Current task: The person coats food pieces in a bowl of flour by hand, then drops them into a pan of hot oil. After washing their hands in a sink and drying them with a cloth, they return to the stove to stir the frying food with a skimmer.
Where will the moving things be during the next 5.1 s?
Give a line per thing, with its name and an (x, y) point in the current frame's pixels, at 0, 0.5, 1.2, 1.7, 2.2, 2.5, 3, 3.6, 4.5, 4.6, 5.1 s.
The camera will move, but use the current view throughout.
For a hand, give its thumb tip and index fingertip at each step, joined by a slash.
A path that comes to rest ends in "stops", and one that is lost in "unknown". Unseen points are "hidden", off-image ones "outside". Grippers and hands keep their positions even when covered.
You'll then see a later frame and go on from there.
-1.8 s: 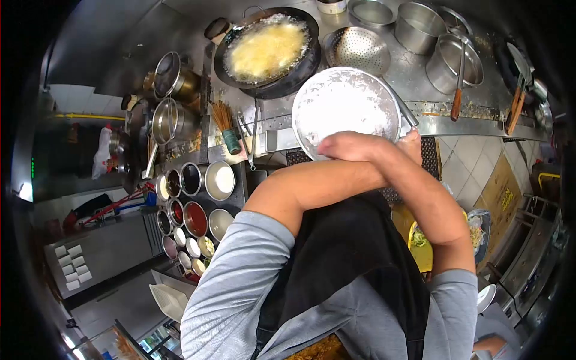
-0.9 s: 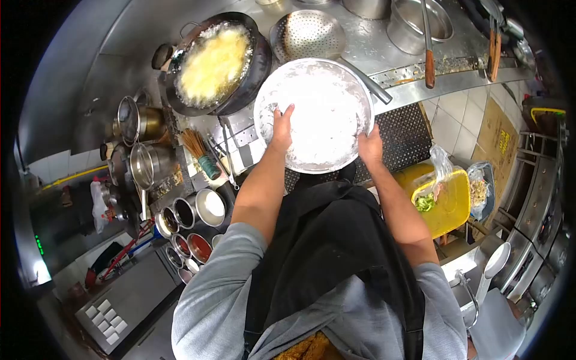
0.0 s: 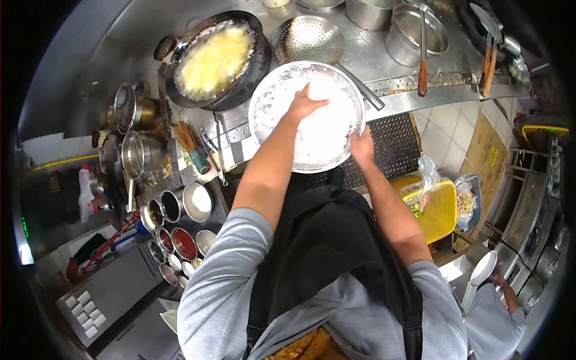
left hand: (326, 102)/(310, 85) (305, 106)/(294, 91) (304, 104)/(292, 105) (305, 136)/(298, 113) (295, 126)/(291, 110) (283, 112)/(285, 112) (313, 131)/(312, 120) (319, 132)/(316, 121) (305, 128)/(305, 115) (304, 135)/(309, 121) (308, 138)/(309, 129)

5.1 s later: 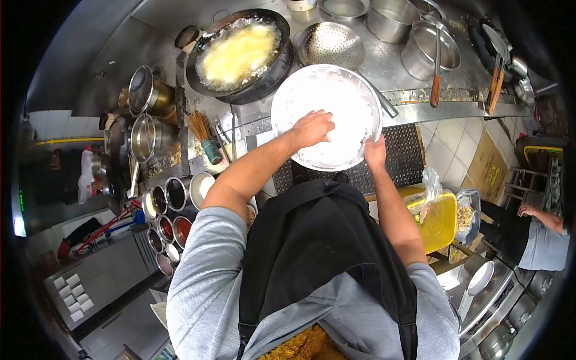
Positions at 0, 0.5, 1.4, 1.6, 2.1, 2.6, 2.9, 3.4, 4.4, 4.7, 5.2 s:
flour-coated food piece: hidden hidden hidden hidden (309, 108) (303, 100) (271, 59) hidden hidden hidden hidden
left hand: (327, 136)/(328, 128) (316, 114)/(309, 116) (315, 118)/(309, 111) (304, 121)/(305, 115) (312, 101)/(313, 105) (306, 89)/(310, 91) (275, 58)/(267, 63) (245, 63)/(248, 59) (323, 119)/(318, 107) (320, 114)/(312, 107) (320, 135)/(317, 120)

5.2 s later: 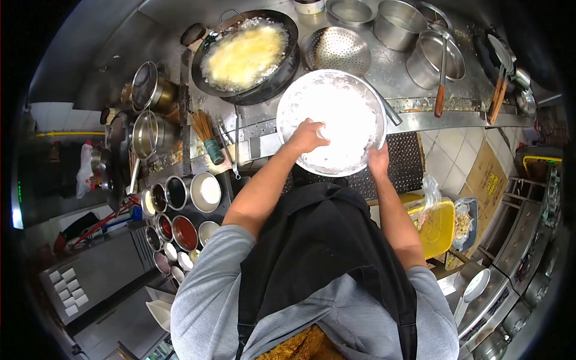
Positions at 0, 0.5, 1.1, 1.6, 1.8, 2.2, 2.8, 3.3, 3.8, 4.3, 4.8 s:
flour-coated food piece: hidden hidden hidden hidden hidden hidden hidden hidden hidden (300, 113) (325, 133)
left hand: (325, 140)/(322, 125) (329, 125)/(333, 118) (346, 115)/(347, 102) (331, 125)/(328, 123) (328, 130)/(326, 123) (331, 131)/(328, 121) (332, 126)/(326, 121) (330, 125)/(323, 121) (312, 134)/(312, 120) (309, 115)/(310, 109) (334, 117)/(333, 115)

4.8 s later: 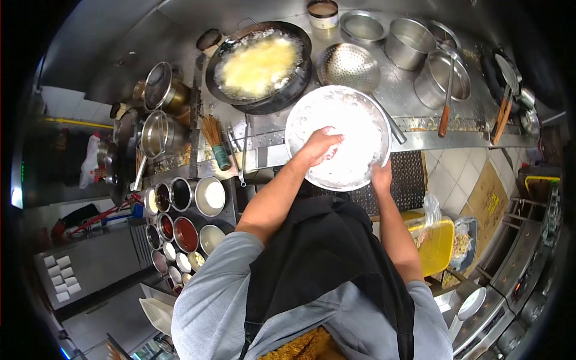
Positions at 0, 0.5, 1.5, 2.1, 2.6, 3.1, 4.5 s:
flour-coated food piece: (332, 148) (286, 69) hidden hidden hidden hidden hidden
flour-coated food piece: hidden hidden hidden (278, 62) (243, 34) hidden hidden
left hand: (341, 133)/(341, 131) (284, 75)/(283, 62) (341, 119)/(339, 114) (277, 61)/(277, 56) (244, 33)/(245, 30) (353, 112)/(357, 106) (345, 149)/(349, 136)

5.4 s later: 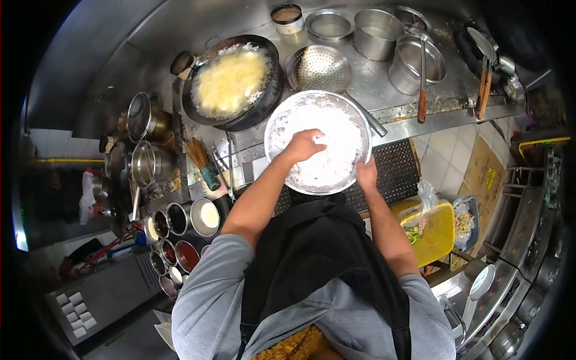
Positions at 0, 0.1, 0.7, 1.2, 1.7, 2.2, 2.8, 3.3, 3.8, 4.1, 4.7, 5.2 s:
flour-coated food piece: (319, 139) (315, 136) (318, 141) (307, 127) (249, 54) hidden hidden hidden hidden hidden hidden hidden
flour-coated food piece: hidden hidden hidden hidden hidden hidden hidden hidden (303, 138) (305, 145) (306, 110) hidden
left hand: (324, 146)/(321, 135) (325, 143)/(320, 133) (324, 129)/(324, 127) (314, 106)/(317, 112) (248, 57)/(249, 48) (314, 128)/(316, 126) (289, 138)/(286, 132) (291, 134)/(292, 127) (304, 126)/(307, 122) (306, 128)/(309, 125) (310, 108)/(308, 121) (257, 75)/(258, 68)

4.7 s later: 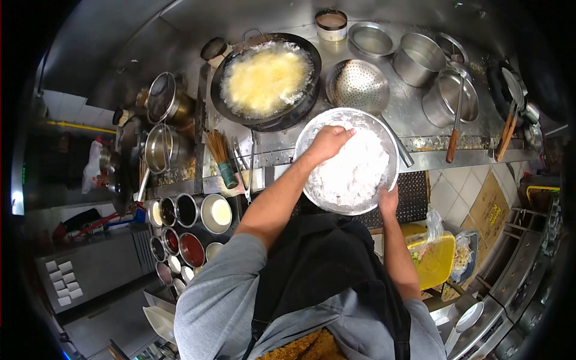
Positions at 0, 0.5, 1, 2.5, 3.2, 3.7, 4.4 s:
flour-coated food piece: hidden hidden hidden (332, 159) (246, 101) hidden hidden
left hand: (352, 130)/(347, 142) (300, 82)/(301, 74) (341, 166)/(322, 161) (337, 164)/(335, 157) (241, 99)/(242, 93) (349, 147)/(337, 142) (293, 99)/(290, 88)

